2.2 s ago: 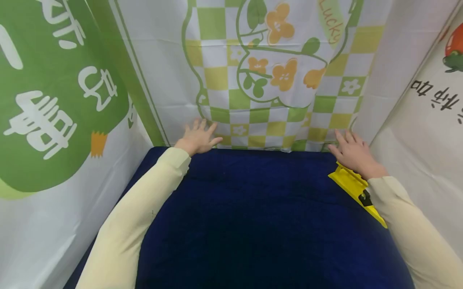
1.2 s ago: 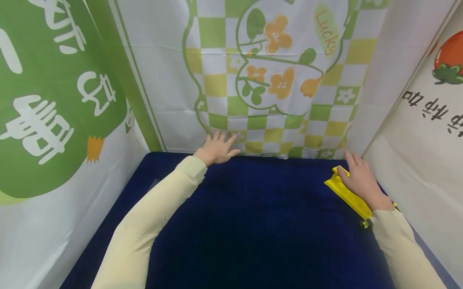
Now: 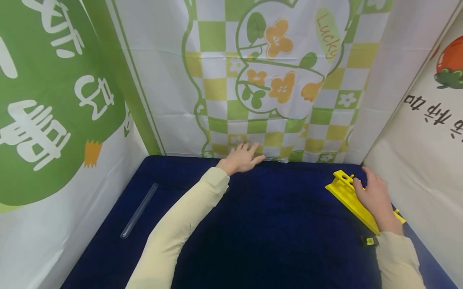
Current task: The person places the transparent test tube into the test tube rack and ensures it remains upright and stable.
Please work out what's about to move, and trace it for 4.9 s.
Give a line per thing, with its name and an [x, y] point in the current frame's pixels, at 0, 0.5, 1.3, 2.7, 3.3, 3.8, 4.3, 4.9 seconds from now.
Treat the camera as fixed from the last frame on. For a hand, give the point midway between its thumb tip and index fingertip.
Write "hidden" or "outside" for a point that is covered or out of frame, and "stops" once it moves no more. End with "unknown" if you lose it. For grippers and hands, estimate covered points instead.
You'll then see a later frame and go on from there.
left hand: [255, 150] [267, 155] unknown
right hand: [350, 171] [359, 179] [368, 192] unknown

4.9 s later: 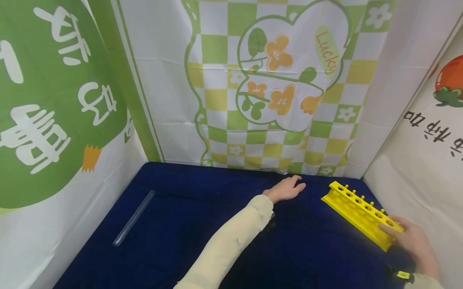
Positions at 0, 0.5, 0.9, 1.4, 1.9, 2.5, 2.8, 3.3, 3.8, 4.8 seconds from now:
left hand: [296, 180] [303, 182] [307, 184] [311, 187] [313, 190] [315, 192] [315, 193] [317, 193] [316, 193] [314, 196]

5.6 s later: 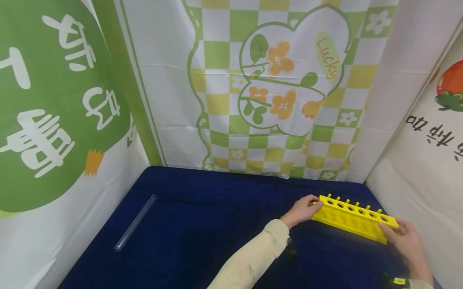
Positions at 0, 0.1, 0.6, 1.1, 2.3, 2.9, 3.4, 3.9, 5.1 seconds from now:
yellow test tube rack: [354, 218] [354, 218] [353, 218] [350, 219] [345, 216] [342, 216] [339, 215] [336, 215] [326, 212]
left hand: [314, 201] [313, 200] [312, 201] [309, 201] [304, 202] [301, 201] [298, 200] [296, 200] [287, 198]
right hand: [378, 219] [377, 219] [377, 219] [371, 217] [368, 214] [365, 214] [361, 212] [358, 211] [352, 212]

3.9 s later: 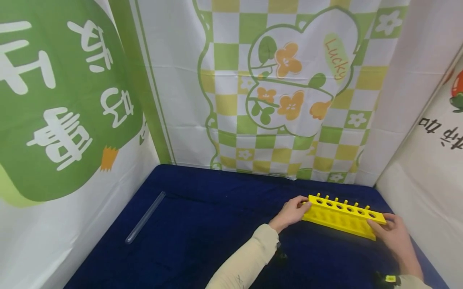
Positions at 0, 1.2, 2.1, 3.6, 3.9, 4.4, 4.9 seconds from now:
yellow test tube rack: [344, 217] [334, 213] [330, 213] [322, 211] stops
left hand: [302, 200] [294, 198] [290, 199] [283, 198] stops
right hand: [367, 214] [360, 215] [356, 214] [348, 212] [348, 212] stops

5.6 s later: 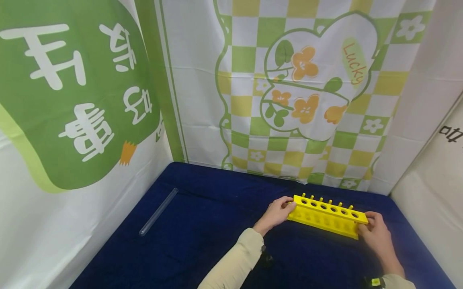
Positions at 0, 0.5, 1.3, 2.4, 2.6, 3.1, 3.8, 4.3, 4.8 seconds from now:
yellow test tube rack: [327, 216] [325, 216] [322, 214] [317, 213] [315, 213] [314, 212] [312, 212] [309, 211] [306, 209]
left hand: [288, 200] [286, 200] [284, 199] [279, 197] [277, 197] [276, 197] [274, 196] [272, 196] [269, 195]
right hand: [354, 217] [352, 217] [349, 216] [343, 214] [341, 214] [340, 214] [338, 213] [335, 211] [332, 211]

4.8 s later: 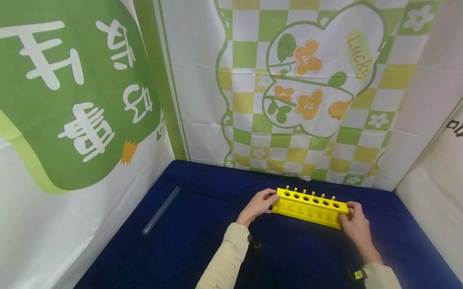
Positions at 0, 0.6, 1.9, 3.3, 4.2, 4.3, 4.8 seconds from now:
yellow test tube rack: [310, 207] [306, 206] [294, 203] [285, 202] [280, 201] stops
left hand: [272, 192] [268, 191] [257, 189] [248, 189] [244, 189] stops
right hand: [336, 208] [331, 206] [319, 203] [309, 200] [304, 198] stops

